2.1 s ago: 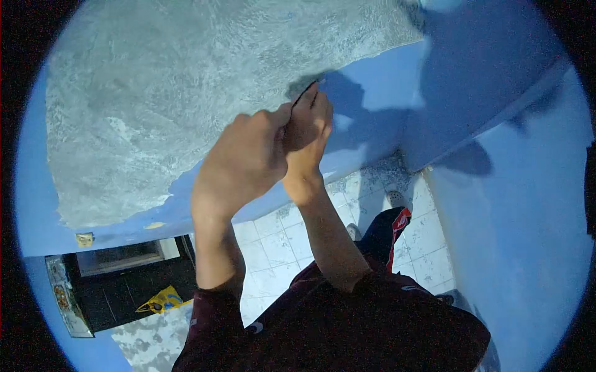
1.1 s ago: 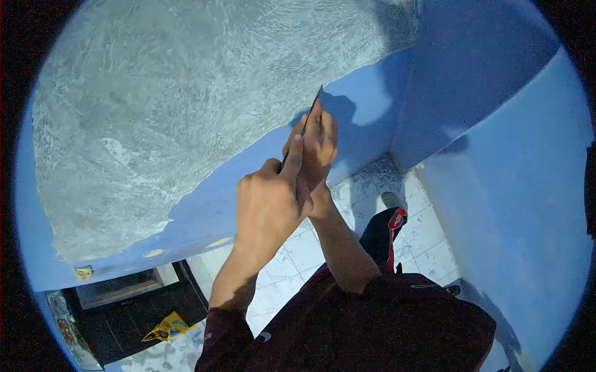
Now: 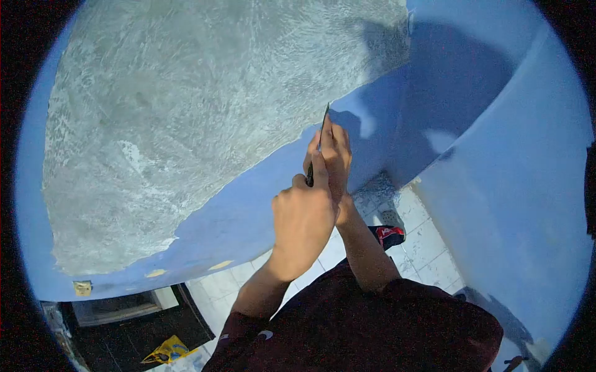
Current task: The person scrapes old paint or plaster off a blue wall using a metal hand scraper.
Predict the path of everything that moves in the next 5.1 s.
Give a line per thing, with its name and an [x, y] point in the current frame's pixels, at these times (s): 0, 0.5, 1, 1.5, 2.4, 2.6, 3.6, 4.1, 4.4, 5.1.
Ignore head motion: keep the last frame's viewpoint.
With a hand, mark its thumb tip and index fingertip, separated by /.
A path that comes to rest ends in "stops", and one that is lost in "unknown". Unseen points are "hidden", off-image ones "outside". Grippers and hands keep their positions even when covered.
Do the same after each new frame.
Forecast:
metal scraper with black handle: [319, 144] [317, 141] [317, 134] [323, 159] [313, 142] [317, 141] [360, 195] [349, 176] [340, 162] [330, 159]
left hand: [324, 194]/[306, 149] [319, 191]/[310, 151] [316, 177]/[310, 146] [312, 203]/[312, 172] [303, 167]/[304, 155] [307, 164]/[305, 160] [363, 214]/[365, 208] [344, 170]/[355, 179] [334, 158]/[345, 176] [327, 156]/[337, 180]
right hand: [315, 134]/[326, 113] [308, 141]/[326, 114] [306, 137]/[322, 115] [319, 160]/[334, 135] [394, 234]/[397, 229] [402, 253]/[405, 254] [366, 183]/[359, 182] [338, 137]/[340, 145] [333, 129]/[339, 141] [330, 122]/[330, 134]

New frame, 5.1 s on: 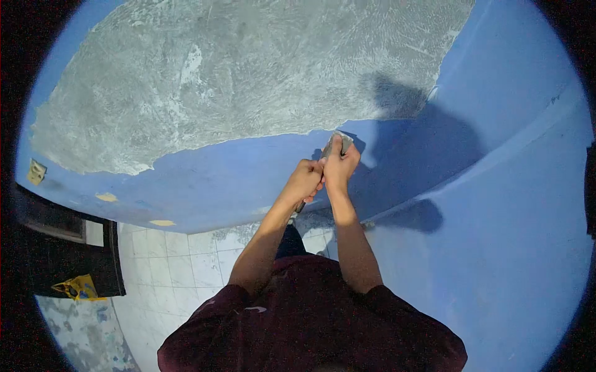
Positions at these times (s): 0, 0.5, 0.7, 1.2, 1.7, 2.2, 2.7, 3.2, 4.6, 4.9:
metal scraper with black handle: [324, 162] [342, 157] [343, 152] [316, 159] [315, 181] [312, 158] [310, 154] [308, 155] [324, 148] [325, 148]
left hand: [323, 158]/[322, 180] [344, 152]/[339, 176] [344, 147]/[338, 170] [314, 157]/[311, 177] [318, 195]/[323, 185] [308, 169]/[312, 151] [305, 167]/[308, 148] [305, 166]/[309, 149] [321, 160]/[325, 145] [324, 158]/[328, 143]
right hand: [338, 134]/[332, 143] [359, 132]/[352, 137] [358, 127]/[352, 133] [334, 132]/[326, 144] [328, 143]/[318, 150] [326, 133]/[311, 139] [330, 131]/[315, 138] [331, 130]/[315, 140] [339, 123]/[323, 131] [341, 124]/[324, 133]

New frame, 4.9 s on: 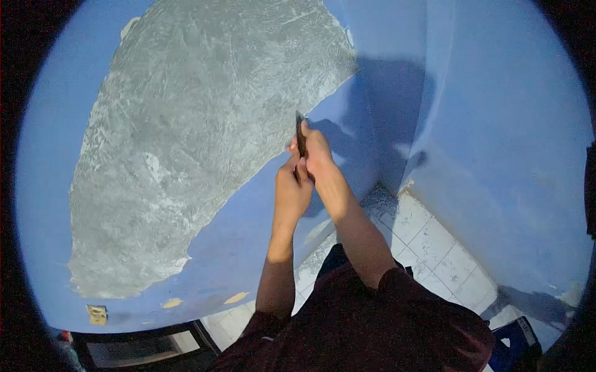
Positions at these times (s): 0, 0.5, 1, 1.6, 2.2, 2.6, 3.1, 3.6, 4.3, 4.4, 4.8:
left hand: [302, 159]/[299, 146] [300, 162]/[300, 148] [302, 162]/[300, 149] [302, 161]/[298, 149] [308, 162]/[304, 149] [304, 163]/[302, 149] [304, 163]/[302, 152] [305, 165]/[305, 155] [306, 162]/[307, 151] [304, 157]/[305, 147] [317, 166]/[311, 142]
right hand: [301, 122]/[293, 139] [303, 122]/[294, 136] [300, 126]/[293, 141] [303, 121]/[295, 137] [301, 121]/[292, 139] [302, 121]/[295, 138] [304, 120]/[293, 135] [306, 120]/[295, 136] [307, 122]/[296, 136] [307, 120]/[296, 133] [315, 117]/[304, 129]

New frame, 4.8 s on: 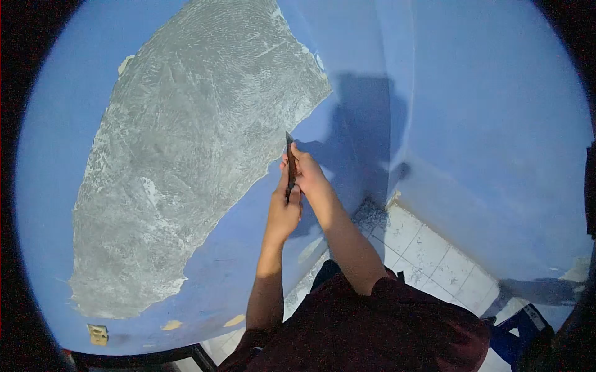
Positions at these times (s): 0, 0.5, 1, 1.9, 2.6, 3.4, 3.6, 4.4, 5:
metal scraper with black handle: [292, 171] [282, 173] [289, 171] [288, 171] [288, 168] [283, 172] [282, 171] [279, 168] [285, 165]
left hand: [296, 184]/[290, 163] [279, 191]/[276, 171] [285, 188]/[282, 168] [283, 193]/[281, 165] [283, 189]/[280, 162] [280, 190]/[278, 168] [278, 189]/[276, 166] [279, 189]/[275, 162] [283, 188]/[280, 159]
right hand: [293, 139]/[284, 151] [285, 144]/[276, 156] [292, 141]/[283, 152] [287, 144]/[279, 157] [287, 143]/[279, 157] [288, 143]/[279, 154] [289, 148]/[283, 157] [278, 164]/[284, 143] [282, 162]/[288, 139]

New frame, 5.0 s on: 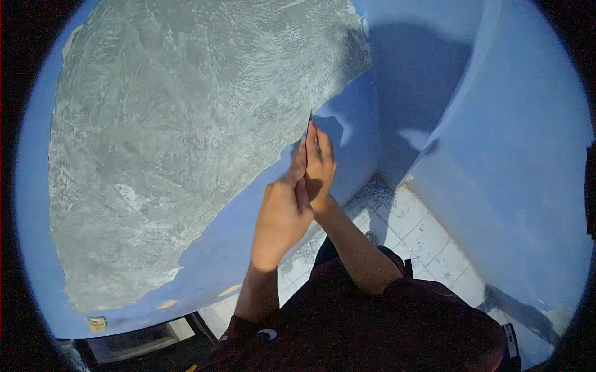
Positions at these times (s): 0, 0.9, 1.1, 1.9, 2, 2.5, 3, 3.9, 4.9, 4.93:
metal scraper with black handle: [305, 158] [299, 171] [299, 170] [296, 169] [294, 167] [303, 158] [297, 166] [307, 159] [310, 162] [312, 161]
left hand: [301, 191]/[300, 151] [302, 203]/[296, 170] [302, 201]/[296, 168] [295, 195]/[293, 164] [292, 192]/[291, 162] [303, 180]/[300, 153] [299, 185]/[292, 166] [301, 189]/[305, 168] [313, 186]/[303, 164] [314, 186]/[303, 166]
right hand: [300, 150]/[311, 123] [299, 159]/[304, 136] [298, 159]/[305, 134] [298, 150]/[305, 125] [298, 149]/[304, 125] [305, 144]/[311, 120] [298, 147]/[302, 127] [304, 138]/[309, 123] [312, 152]/[311, 128] [315, 154]/[313, 130]

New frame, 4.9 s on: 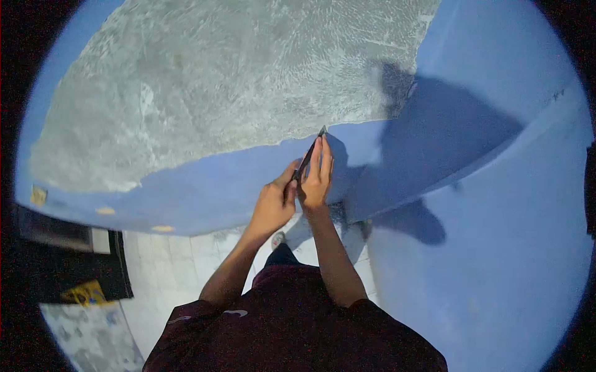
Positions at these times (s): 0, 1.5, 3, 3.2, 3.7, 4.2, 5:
metal scraper with black handle: [304, 163] [259, 196] [131, 137] [116, 127] [97, 132] [94, 123] [112, 102]
left hand: [295, 182]/[296, 162] [258, 208]/[261, 213] [124, 160]/[111, 121] [108, 151]/[99, 113] [77, 154]/[76, 109] [77, 156]/[75, 111] [105, 126]/[96, 92]
right hand: [310, 158]/[321, 140] [322, 274]/[326, 266] [139, 112]/[101, 93] [112, 101]/[95, 85] [89, 92]/[88, 74] [93, 95]/[95, 76] [107, 79]/[86, 60]

